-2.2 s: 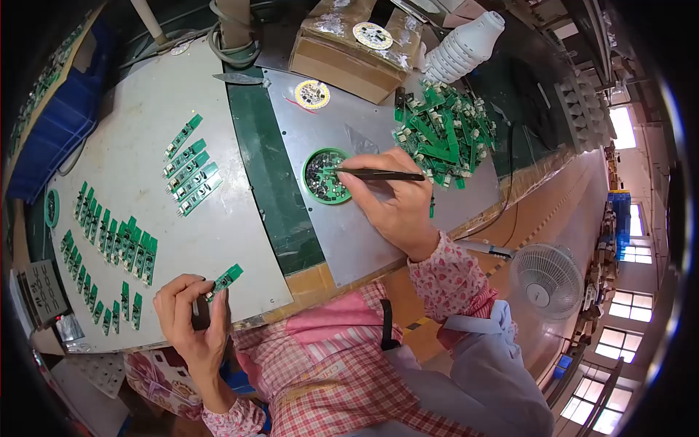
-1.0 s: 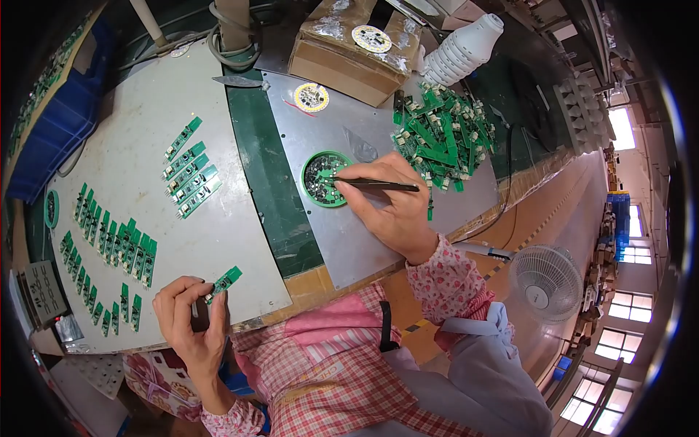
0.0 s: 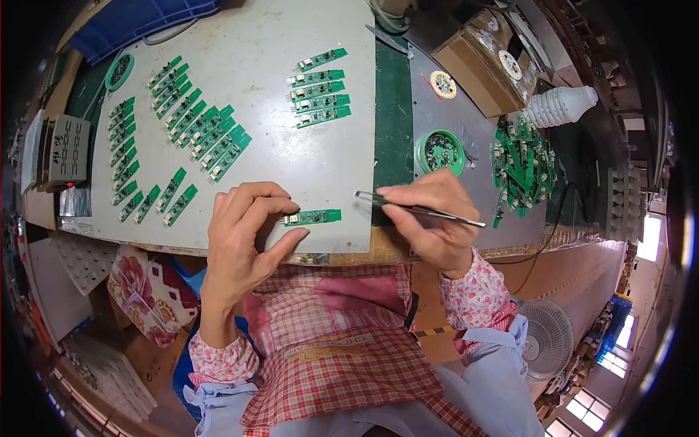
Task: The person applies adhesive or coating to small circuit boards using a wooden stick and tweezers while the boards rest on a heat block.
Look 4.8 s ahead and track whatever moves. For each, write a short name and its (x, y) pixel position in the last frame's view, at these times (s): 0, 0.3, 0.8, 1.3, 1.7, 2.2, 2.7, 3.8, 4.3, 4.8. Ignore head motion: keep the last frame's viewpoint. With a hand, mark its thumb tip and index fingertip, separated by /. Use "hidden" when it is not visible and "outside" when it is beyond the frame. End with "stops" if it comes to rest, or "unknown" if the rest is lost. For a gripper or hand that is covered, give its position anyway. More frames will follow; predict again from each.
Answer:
black metal tweezers: (421, 210) (374, 225) (363, 235) (363, 237) (363, 236) (365, 238) (409, 191) (431, 243) (451, 218) (470, 203)
small green circuit board: (312, 217) (315, 219) (312, 222) (312, 221) (313, 221) (314, 222) (317, 220) (305, 184) stops
left hand: (297, 232)/(289, 210) (291, 230)/(286, 212) (289, 229)/(286, 211) (288, 228)/(284, 212) (289, 228)/(286, 212) (288, 232)/(286, 212) (289, 231)/(286, 213) (287, 226)/(269, 207) (213, 330)/(209, 329) (117, 272)/(109, 282)
right hand: (389, 206)/(394, 192) (336, 226)/(333, 214) (329, 233)/(324, 221) (332, 232)/(322, 219) (331, 231)/(324, 221) (333, 231)/(323, 221) (374, 193)/(378, 172) (440, 251)/(440, 234) (451, 230)/(454, 199) (460, 213)/(475, 198)

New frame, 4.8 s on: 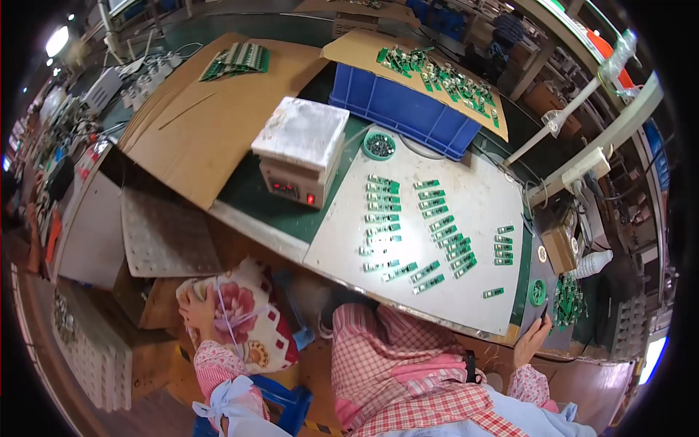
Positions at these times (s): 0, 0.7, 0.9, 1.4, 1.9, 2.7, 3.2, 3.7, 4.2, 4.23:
black metal tweezers: (543, 317) (539, 328) (536, 333) (537, 348) (501, 340) (505, 312) (496, 328) (477, 349) stops
small green circuit board: (494, 293) (494, 293) (494, 293) (494, 293) (494, 293) (494, 293) (481, 313) (474, 324) stops
left hand: (211, 289)/(189, 290) (232, 297)/(207, 292) (232, 295)/(209, 290) (209, 292)/(204, 287) (244, 283)/(244, 282) (473, 313)/(486, 287) (474, 298)/(482, 293) (468, 307)/(476, 307) stops
right hand: (539, 321)/(545, 315) (534, 332)/(540, 329) (533, 332)/(539, 329) (529, 348)/(535, 349) (495, 334)/(500, 332) (499, 315)/(502, 303) (490, 327)/(497, 320) (479, 357)/(472, 350) stops

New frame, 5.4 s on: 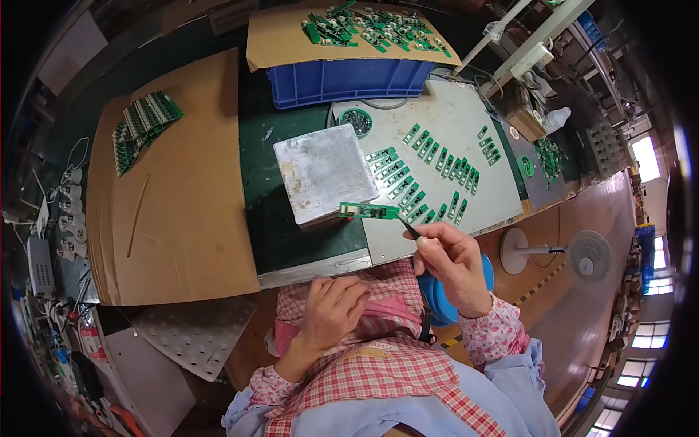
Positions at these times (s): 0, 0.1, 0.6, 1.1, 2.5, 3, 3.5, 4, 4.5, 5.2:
black metal tweezers: (413, 231) (383, 227) (358, 224) (358, 225) (443, 292) (430, 260) (472, 210) (471, 215) stops
small green circuit board: (369, 211) (334, 208) (309, 205) stops
thin wooden stick: (137, 215) (137, 215) (137, 215) (137, 215) (147, 210) (105, 250) (134, 196) (202, 166) (236, 162) (131, 159)
left hand: (365, 296)/(366, 287) (349, 297)/(350, 288) (318, 289)/(315, 283) (315, 286)/(312, 279) (141, 232)/(133, 221) (102, 254)/(103, 230) (108, 208)/(121, 160) (250, 183)/(251, 152) (276, 183)/(275, 153) (125, 158)/(125, 139)
right hand: (423, 242)/(408, 231) (395, 239)/(380, 228) (368, 234)/(356, 223) (368, 235)/(358, 229) (449, 282)/(437, 278) (438, 251)/(425, 238) (477, 221)/(454, 190) (477, 213)/(451, 199) stops

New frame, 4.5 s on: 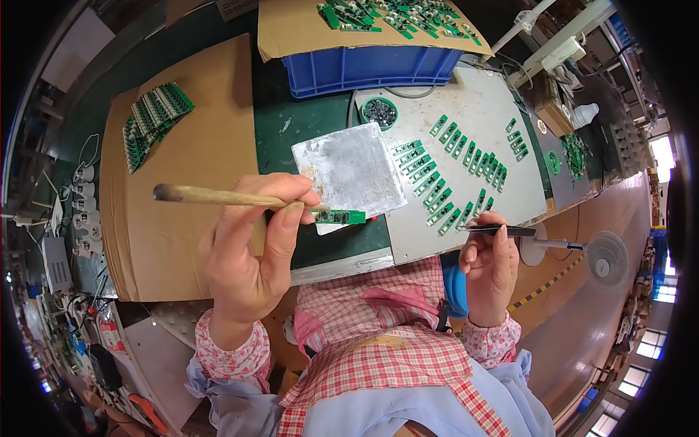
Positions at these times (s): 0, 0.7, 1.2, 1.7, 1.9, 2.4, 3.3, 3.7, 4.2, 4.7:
black metal tweezers: (498, 229) (496, 227) (501, 232) (499, 231) (498, 230) (497, 229) (495, 224) (441, 239) (394, 236) (386, 236)
thin wooden stick: (246, 199) (86, 202) (149, 222) (265, 198) (272, 196) (288, 199) (306, 201) (282, 199) (273, 184) (277, 179)
left hand: (295, 209)/(292, 176) (126, 182)/(124, 158) (215, 193)/(223, 171) (306, 202)/(302, 187) (313, 203)/(308, 189) (319, 210)/(316, 194) (324, 213)/(320, 199) (321, 214)/(314, 199) (318, 210)/(311, 195) (318, 209)/(311, 191)

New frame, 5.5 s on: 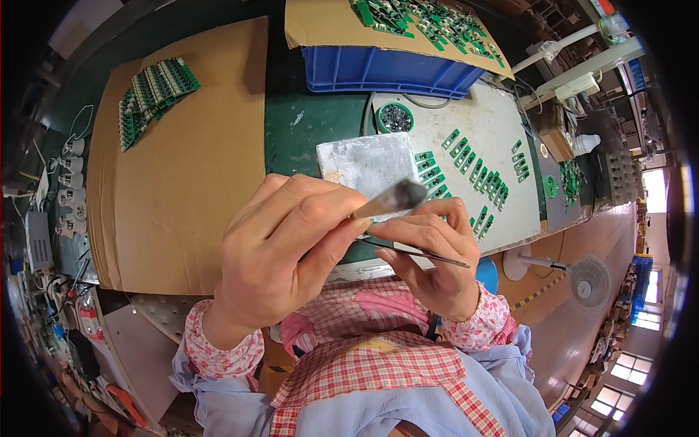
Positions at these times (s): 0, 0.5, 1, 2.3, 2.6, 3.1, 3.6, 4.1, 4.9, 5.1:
black metal tweezers: (415, 252) (416, 252) (417, 252) (418, 258) (416, 262) (412, 256) (409, 254) (408, 254) (460, 228) (457, 234)
thin wooden stick: hidden hidden hidden (376, 199) (379, 189) (400, 184) (409, 183) (410, 183) (356, 182) (321, 189)
right hand: (380, 251)/(380, 228) (381, 252)/(380, 229) (381, 252)/(380, 229) (385, 258)/(387, 233) (381, 264)/(380, 239) (370, 258)/(366, 233) (369, 259)/(362, 232) (367, 258)/(361, 230) (444, 228)/(453, 206) (443, 236)/(453, 215)

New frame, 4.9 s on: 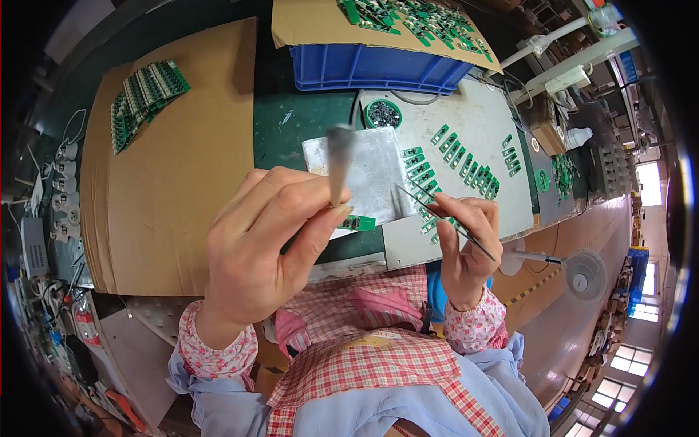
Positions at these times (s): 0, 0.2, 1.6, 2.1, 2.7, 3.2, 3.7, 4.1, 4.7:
black metal tweezers: (448, 221) (445, 227) (400, 234) stops
thin wooden stick: (339, 175) (303, 183) (302, 183) (297, 184) (288, 183) (289, 204) (262, 234) (297, 225) (324, 215)
left hand: (332, 208)/(333, 192) (338, 210)/(337, 195) (339, 211)/(338, 196) (337, 211)/(336, 196) (337, 209)/(338, 191) (342, 212)/(345, 197) (343, 218)/(341, 198) (357, 219)/(359, 204) (362, 218)/(363, 206)
right hand: (432, 221)/(440, 198) (432, 230)/(441, 208) (409, 241)/(411, 227) stops

